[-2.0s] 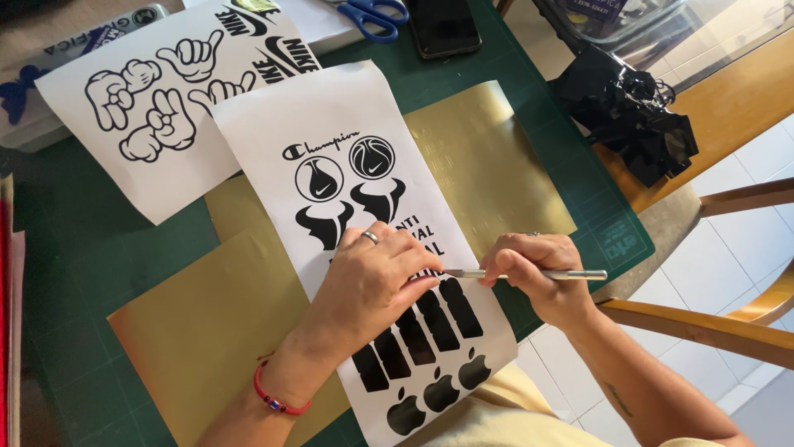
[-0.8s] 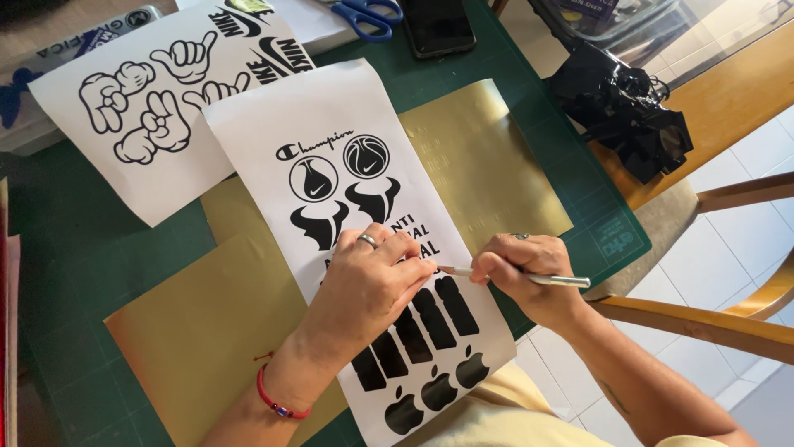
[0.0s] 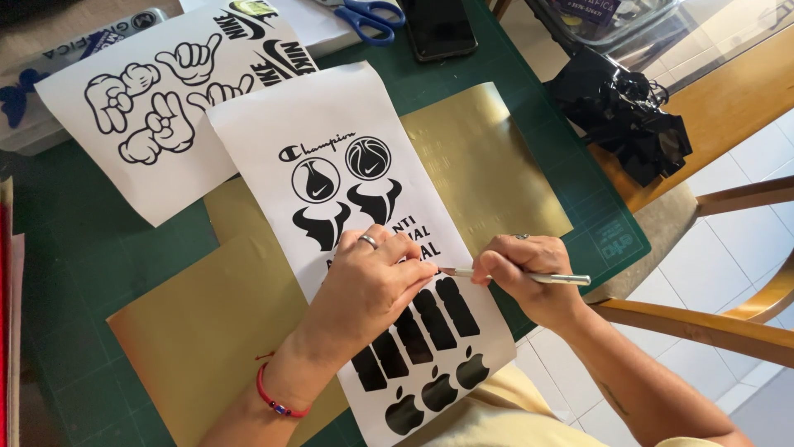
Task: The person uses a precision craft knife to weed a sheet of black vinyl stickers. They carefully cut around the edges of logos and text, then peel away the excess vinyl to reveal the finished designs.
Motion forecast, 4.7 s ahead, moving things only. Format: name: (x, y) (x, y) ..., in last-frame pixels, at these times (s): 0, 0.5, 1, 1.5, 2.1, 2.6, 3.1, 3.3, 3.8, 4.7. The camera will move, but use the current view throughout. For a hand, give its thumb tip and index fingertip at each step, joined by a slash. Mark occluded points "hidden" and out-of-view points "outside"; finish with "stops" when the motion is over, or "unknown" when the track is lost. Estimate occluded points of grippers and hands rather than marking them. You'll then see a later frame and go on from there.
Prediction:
silver precision craft knife: (515, 276) (518, 272) (529, 278) (460, 304) (441, 314) (438, 317) (442, 316) (447, 325) (446, 313) (430, 301)
long white sheet of black Champion, Anti Social Club and Apple stickers: (370, 250) (370, 252) (373, 249) (373, 249) (362, 267) (361, 268) (360, 271) (356, 277) stops
left hand: (430, 271)/(426, 277) (431, 272)/(432, 269) (414, 251)/(408, 246) (360, 313)/(353, 318) (336, 329)/(349, 304) (336, 329)/(355, 295) (346, 328)/(356, 298) (362, 322)/(354, 331) (321, 327)/(314, 335) (330, 325)/(324, 315)
right hand: (484, 251)/(475, 280) (497, 248)/(479, 275) (516, 260)/(496, 279) (428, 284)/(432, 310) (413, 300)/(408, 314) (409, 305)/(405, 318) (415, 305)/(408, 314) (421, 316)/(413, 326) (419, 308)/(412, 311) (408, 288)/(402, 303)

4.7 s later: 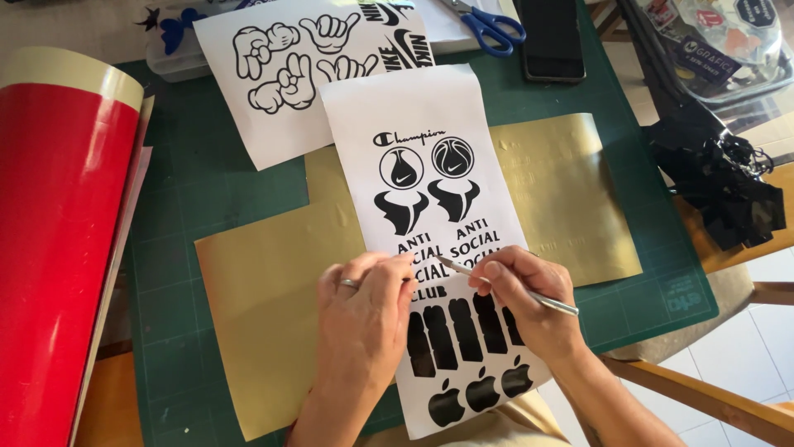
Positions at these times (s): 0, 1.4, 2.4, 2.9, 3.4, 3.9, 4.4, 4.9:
silver precision craft knife: (507, 284) (508, 282) (502, 283) (501, 285) (513, 295) (529, 297) (526, 304) (525, 304)
left hand: (408, 282)/(408, 270) (415, 277)/(418, 278) (414, 282)/(425, 245) (414, 282)/(426, 247) (432, 286)/(428, 258) (432, 294)/(428, 297) (431, 310)/(436, 288) (437, 310)/(439, 288)
right hand: (489, 266)/(477, 280) (493, 266)/(477, 274) (486, 266)/(472, 278) (484, 269)/(471, 280) (497, 278)/(483, 293) (514, 289)/(495, 290) (509, 278)/(497, 305) (509, 280)/(493, 305)

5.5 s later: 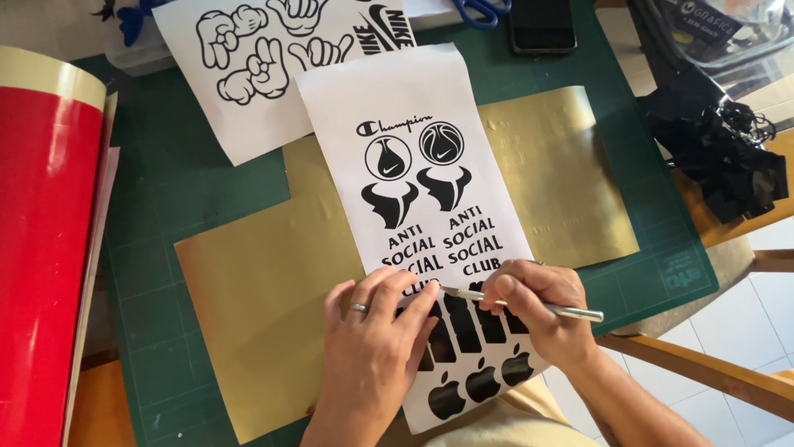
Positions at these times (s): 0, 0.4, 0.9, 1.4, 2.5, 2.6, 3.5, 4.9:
left hand: (433, 311)/(433, 287) (437, 295)/(430, 301) (428, 295)/(423, 296) (420, 294)/(434, 279) (423, 295)/(431, 283) (426, 296)/(432, 284) (428, 301)/(422, 304) (419, 294)/(411, 300)

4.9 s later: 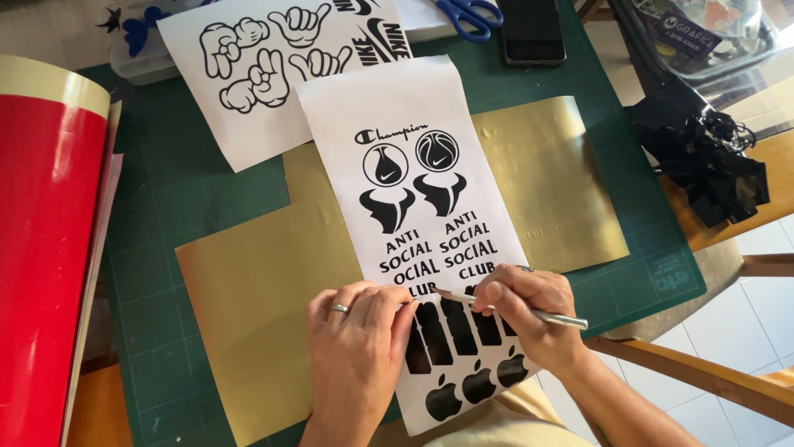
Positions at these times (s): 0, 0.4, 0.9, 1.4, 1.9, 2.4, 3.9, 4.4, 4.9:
silver precision craft knife: (510, 307) (547, 284) (587, 272) (591, 294) (552, 336) (534, 368) (538, 349) (546, 345) (535, 382)
left hand: (411, 299)/(403, 304) (408, 302)/(402, 309) (405, 305)/(398, 308) (404, 314)/(401, 312) (408, 314)/(418, 309) (445, 355)/(450, 356) (400, 398)/(483, 317) (475, 409)/(491, 320) (466, 377)/(456, 312)
right hand: (490, 284)/(476, 307) (551, 259)/(535, 287) (603, 245)/(574, 272) (616, 281)/(564, 291) (552, 374)/(504, 312) (458, 368)/(451, 350) (489, 344)/(476, 320) (498, 328)/(494, 318) (484, 380)/(471, 374)

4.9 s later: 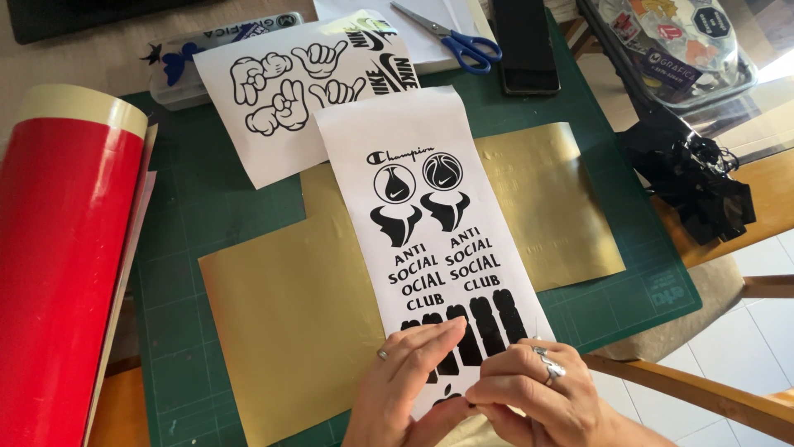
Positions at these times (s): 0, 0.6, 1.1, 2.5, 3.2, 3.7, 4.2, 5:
silver precision craft knife: (537, 397) (545, 396) (540, 394) (534, 381) (534, 377) (548, 384) (632, 335) (735, 170)
left hand: (470, 392)/(461, 328) (473, 394)/(470, 355) (490, 433)/(475, 361) (472, 358)/(459, 343) (477, 390)/(454, 342) (479, 393)/(457, 346) (413, 373)/(431, 351) (461, 388)/(443, 339)
right hand: (487, 394)/(475, 389) (487, 413)/(476, 396) (484, 403)/(479, 390) (477, 375)/(469, 374) (479, 366)/(478, 365) (487, 392)/(477, 385) (587, 308)/(578, 323) (701, 152)/(695, 147)

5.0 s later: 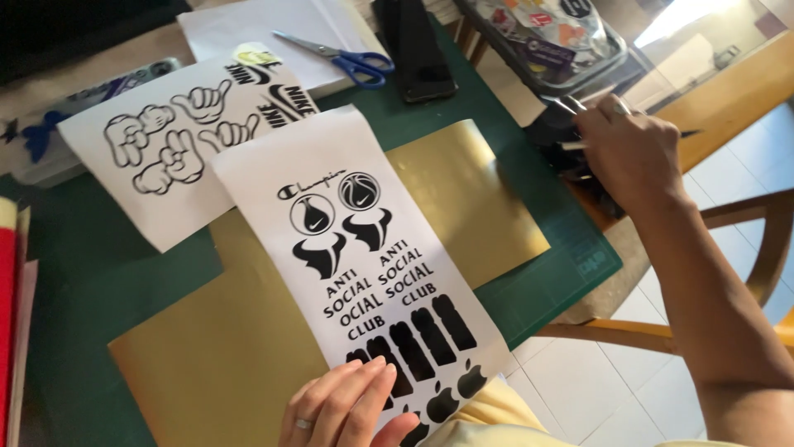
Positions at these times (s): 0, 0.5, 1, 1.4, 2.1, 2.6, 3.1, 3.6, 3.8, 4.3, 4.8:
silver precision craft knife: (627, 139) (624, 163) (630, 161) (644, 182) (593, 322) (465, 307) (453, 370) (450, 365) (449, 364) (463, 389) (459, 376)
long white sheet of black Champion, Anti Social Club and Apple stickers: (360, 277) (360, 277) (360, 277) (360, 277) (345, 268) (365, 267) (385, 283) stops
left hand: (413, 418)/(389, 372) (361, 387)/(345, 363) (371, 385)/(350, 354) (376, 393)/(346, 343) (423, 422)/(394, 366) (366, 446)/(379, 392) (287, 387)/(270, 353) (349, 412)/(290, 355) (329, 404)/(297, 408) (354, 396)/(346, 401) (403, 422)/(383, 382)
right hand: (596, 128)/(590, 124) (571, 157)/(574, 134) (606, 163)/(587, 128) (631, 191)/(620, 191) (674, 335)/(583, 320) (455, 329)/(439, 316) (439, 387)/(418, 368) (434, 386)/(416, 360) (445, 410)/(420, 358) (469, 420)/(445, 375) (447, 382)/(447, 372)

